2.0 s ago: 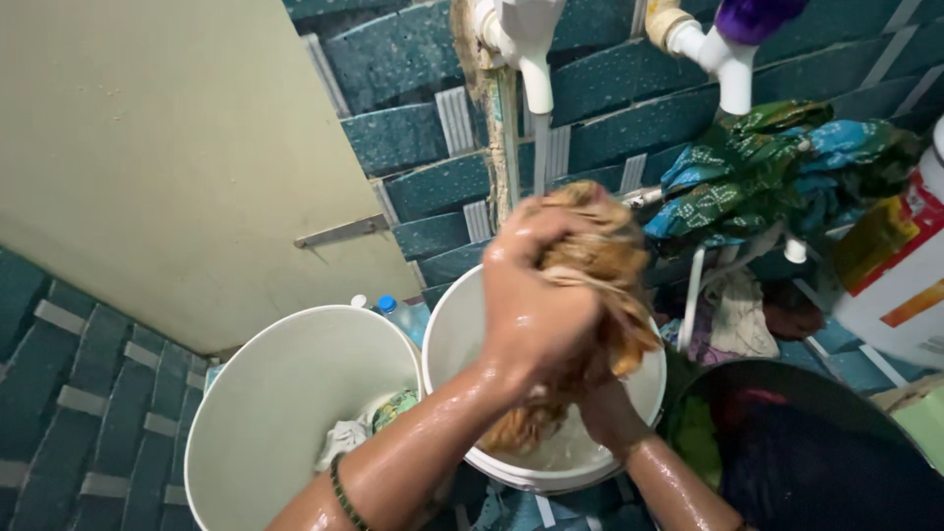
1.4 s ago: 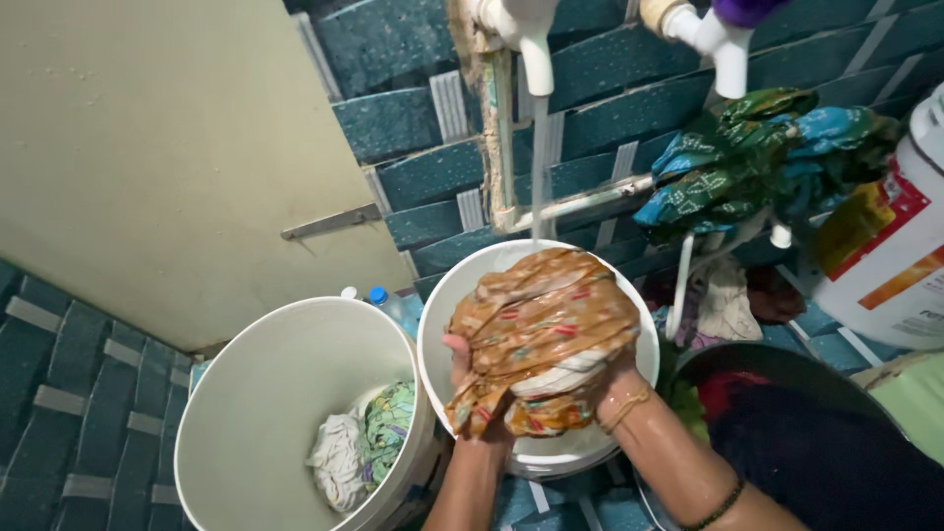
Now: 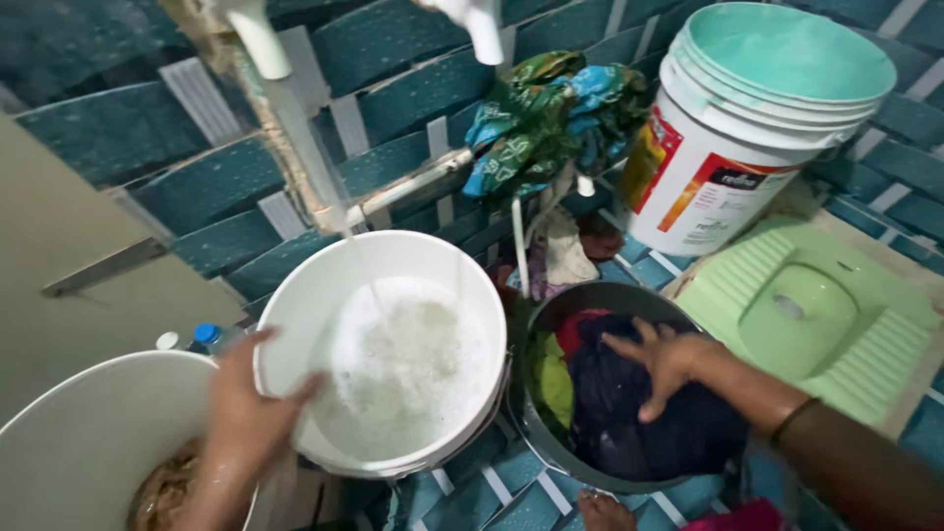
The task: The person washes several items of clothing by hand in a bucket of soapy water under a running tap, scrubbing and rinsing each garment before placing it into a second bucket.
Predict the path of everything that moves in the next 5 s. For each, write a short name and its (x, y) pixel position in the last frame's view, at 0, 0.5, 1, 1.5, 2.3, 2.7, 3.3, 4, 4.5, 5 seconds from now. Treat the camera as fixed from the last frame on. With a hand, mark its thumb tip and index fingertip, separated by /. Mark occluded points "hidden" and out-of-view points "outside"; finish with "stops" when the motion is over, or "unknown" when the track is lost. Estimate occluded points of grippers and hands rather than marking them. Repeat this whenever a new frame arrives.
dark navy garment: (649, 406) (660, 380) (377, 345) (403, 347) (320, 364) (352, 393) (326, 386) (252, 358) (324, 399) (318, 402)
left hand: (319, 379)/(273, 331) (421, 371)/(387, 364) (326, 383)/(275, 357) (345, 367)/(315, 354) (343, 392)/(338, 374) (341, 391)/(340, 369) (327, 375)/(315, 338) (318, 371)/(311, 355) (325, 375)/(319, 355) (319, 368)/(319, 351)
right hand: (650, 420)/(602, 338) (664, 324)/(667, 296) (438, 275)/(411, 212) (423, 397)/(383, 356) (455, 384)/(392, 333) (412, 418)/(390, 390) (420, 395)/(401, 401) (432, 243)/(398, 212) (419, 411)/(362, 403) (407, 392)/(381, 405)

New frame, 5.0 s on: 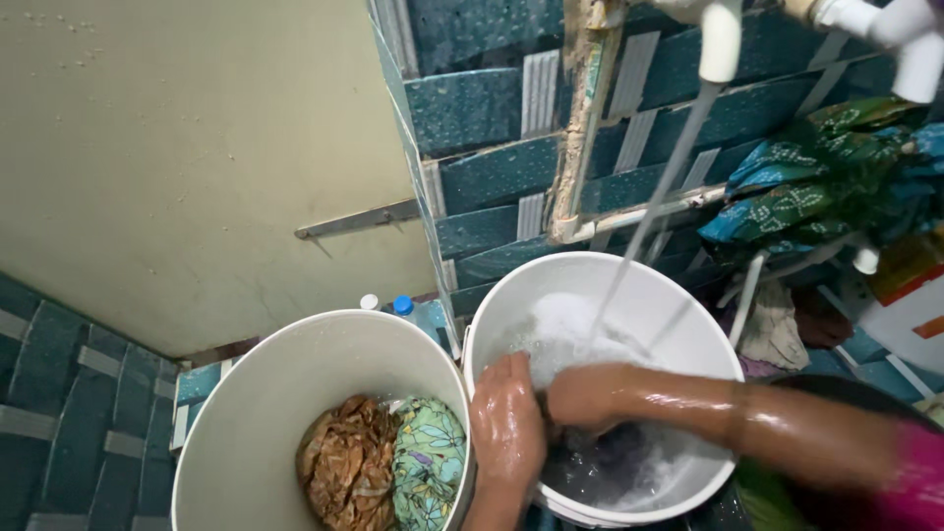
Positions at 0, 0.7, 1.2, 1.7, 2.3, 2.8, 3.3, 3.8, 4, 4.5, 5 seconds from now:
dark navy garment: (593, 454) (630, 416) (588, 405) (593, 441) (546, 387) (579, 419) (531, 396) (578, 395) (548, 364) (622, 417) (676, 362)
left hand: (523, 391)/(525, 373) (549, 433)/(535, 367) (634, 475)/(627, 410) (571, 456)/(597, 441) (601, 484)/(619, 444) (629, 493)/(626, 396) (604, 461)/(610, 441) (641, 479)/(593, 382) (619, 472)/(599, 408) (595, 418)/(603, 389) (699, 309)/(705, 248)
right hand: (597, 445)/(562, 448) (666, 407)/(619, 344) (672, 381)/(641, 344) (673, 375)/(646, 354) (657, 382)/(642, 356) (652, 385)/(640, 358) (652, 384)/(643, 360) (650, 387)/(638, 360) (651, 396)/(639, 367) (665, 356)/(654, 340) (640, 474)/(593, 410)

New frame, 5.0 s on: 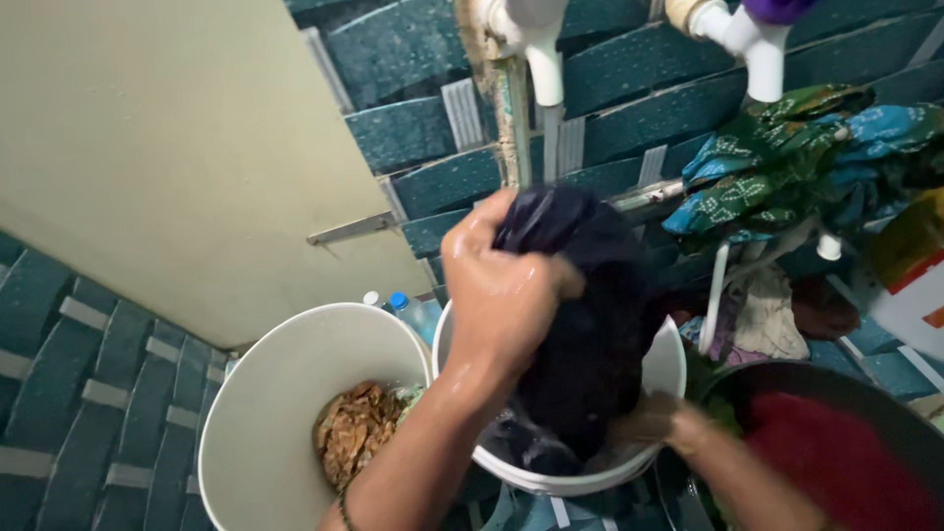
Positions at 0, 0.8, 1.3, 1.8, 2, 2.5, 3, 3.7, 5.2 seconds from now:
dark navy garment: (575, 324) (552, 302) (580, 307) (264, 337) (256, 384) (373, 420) stops
lime green garment: (720, 420) (720, 420) (720, 420) (720, 420) (720, 420) (720, 420) (779, 431) (627, 346) hidden
left hand: (568, 277)/(571, 228) (548, 362)/(537, 322) (519, 335)/(539, 311) (191, 351)/(202, 331) (179, 373)/(207, 356) (526, 400)/(477, 344) (597, 401)/(575, 391) (569, 392)/(510, 339) (508, 410)/(503, 398)
right hand: (591, 436)/(558, 381) (611, 275)/(554, 248) (675, 302)/(624, 287) (668, 391)/(646, 368) (782, 380)/(759, 350) (740, 528)/(735, 434) (763, 423)/(766, 392) (605, 250)/(597, 237) (549, 442)/(518, 409)

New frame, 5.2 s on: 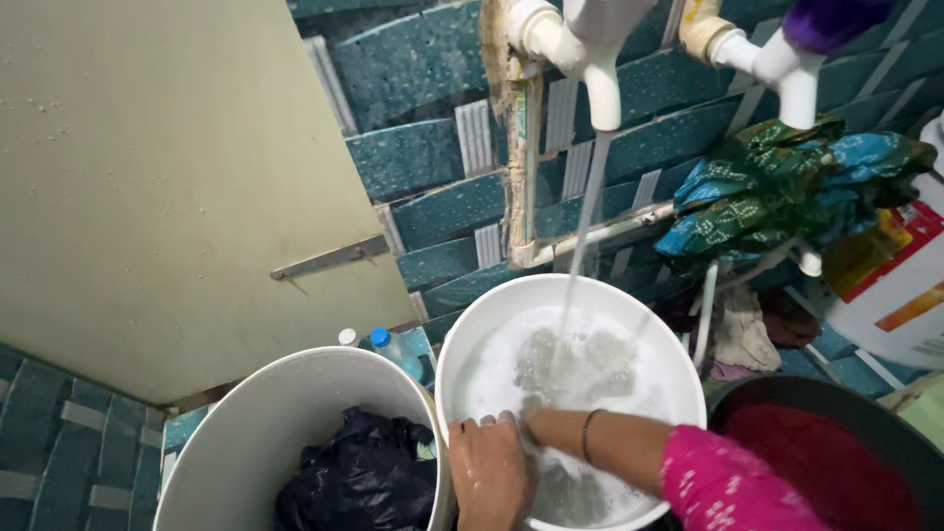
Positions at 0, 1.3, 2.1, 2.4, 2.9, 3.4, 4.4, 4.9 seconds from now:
lime green garment: hidden (588, 394) (604, 417) (584, 426) (572, 428) (562, 430) (568, 410) (559, 437)
left hand: (516, 450)/(508, 436) (521, 437)/(506, 412) (524, 417)/(521, 417) (564, 457)/(578, 405) (580, 470)/(587, 456) (566, 486)/(555, 450) (606, 478)/(600, 452) (575, 433)/(578, 415)
right hand: (555, 478)/(516, 444) (560, 496)/(524, 467) (628, 391)/(609, 360) (625, 393)/(610, 367) (621, 390)/(609, 370) (621, 389)/(610, 367) (619, 394)/(611, 371) (632, 394)/(613, 365)

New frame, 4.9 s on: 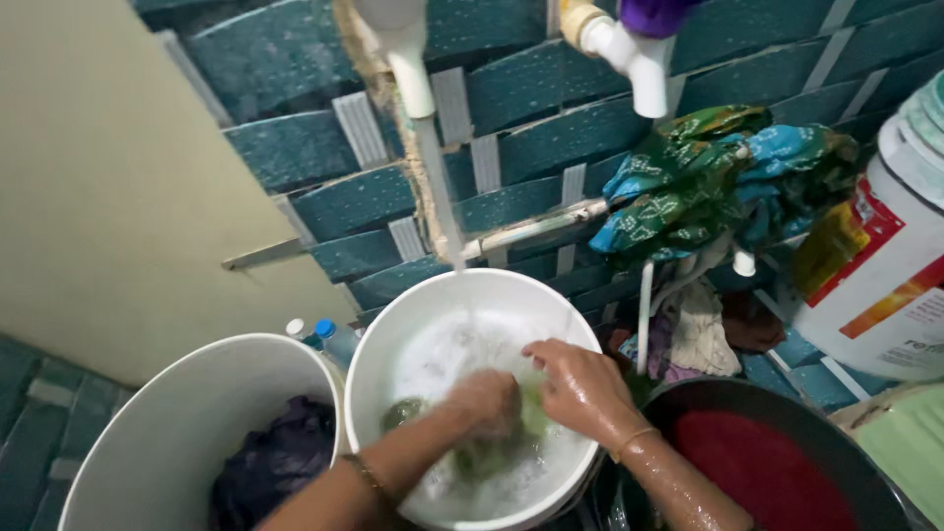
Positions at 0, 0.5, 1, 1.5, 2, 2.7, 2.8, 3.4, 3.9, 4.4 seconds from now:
lime green garment: (494, 428) (511, 313) (506, 312) (483, 313) (178, 408) (241, 459) stops
purple and white checkered cloth: outside outside outside outside outside (717, 516) (738, 515) (625, 430) (462, 417) (457, 425)
red garment: (770, 466) (770, 466) (770, 466) (770, 466) (770, 466) (770, 466) (766, 459) (606, 279) (434, 350) (325, 379)
dark green garment: hidden hidden hidden hidden hidden hidden hidden (522, 358) (548, 391) hidden
left hand: (501, 425)/(508, 407) (451, 264)/(478, 230) (469, 369)/(473, 333) (414, 329)/(411, 308) (137, 420)/(105, 400) (525, 441)/(482, 421) (517, 429)/(475, 424) (469, 415)/(411, 376) (445, 443)/(442, 408) (423, 416)/(416, 366)
right hand: (540, 388)/(526, 358) (471, 443)/(457, 398) (557, 314)/(527, 304) (522, 300)/(476, 305) (612, 374)/(605, 351) (707, 500)/(697, 481) (715, 486)/(718, 466) (661, 269)/(662, 247) (513, 473)/(467, 426) (491, 435)/(488, 423)

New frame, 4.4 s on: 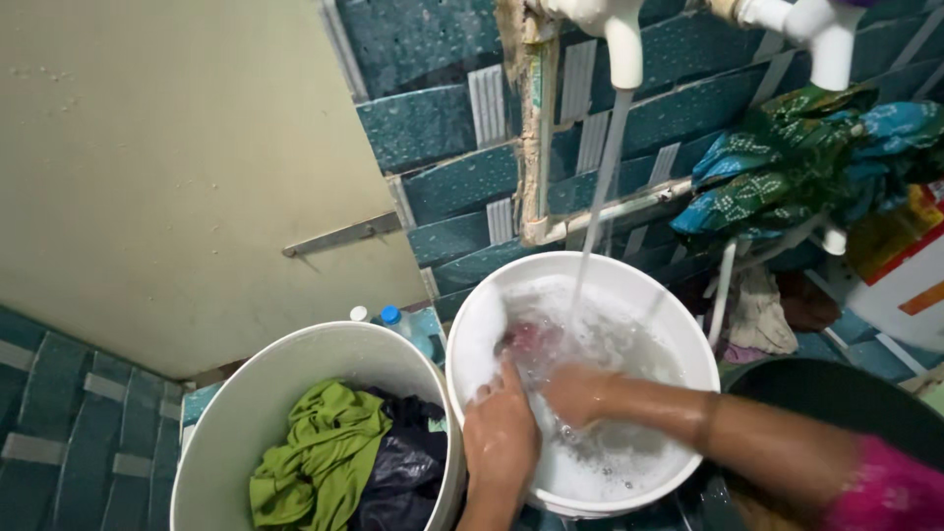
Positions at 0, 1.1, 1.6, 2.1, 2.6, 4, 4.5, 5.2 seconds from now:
purple and white checkered cloth: (568, 413) hidden (615, 370) (600, 383) (589, 392) (620, 344) (444, 331) (315, 454)
dark green garment: hidden (584, 496) (584, 496) (584, 496) (584, 496) (584, 496) (584, 496) (511, 388)
left hand: (510, 405)/(499, 354) (519, 416)/(508, 383) (508, 418)/(495, 356) (509, 409)/(511, 387) (528, 416)/(511, 370) (575, 319)/(593, 311) (407, 305)/(418, 293) (553, 432)/(522, 373)
right hand: (576, 423)/(568, 411) (582, 444)/(540, 416) (624, 319)/(565, 264) (576, 452)/(529, 430) (656, 385)/(557, 323) (633, 332)/(614, 324) (530, 343)/(521, 325) (550, 439)/(538, 401)

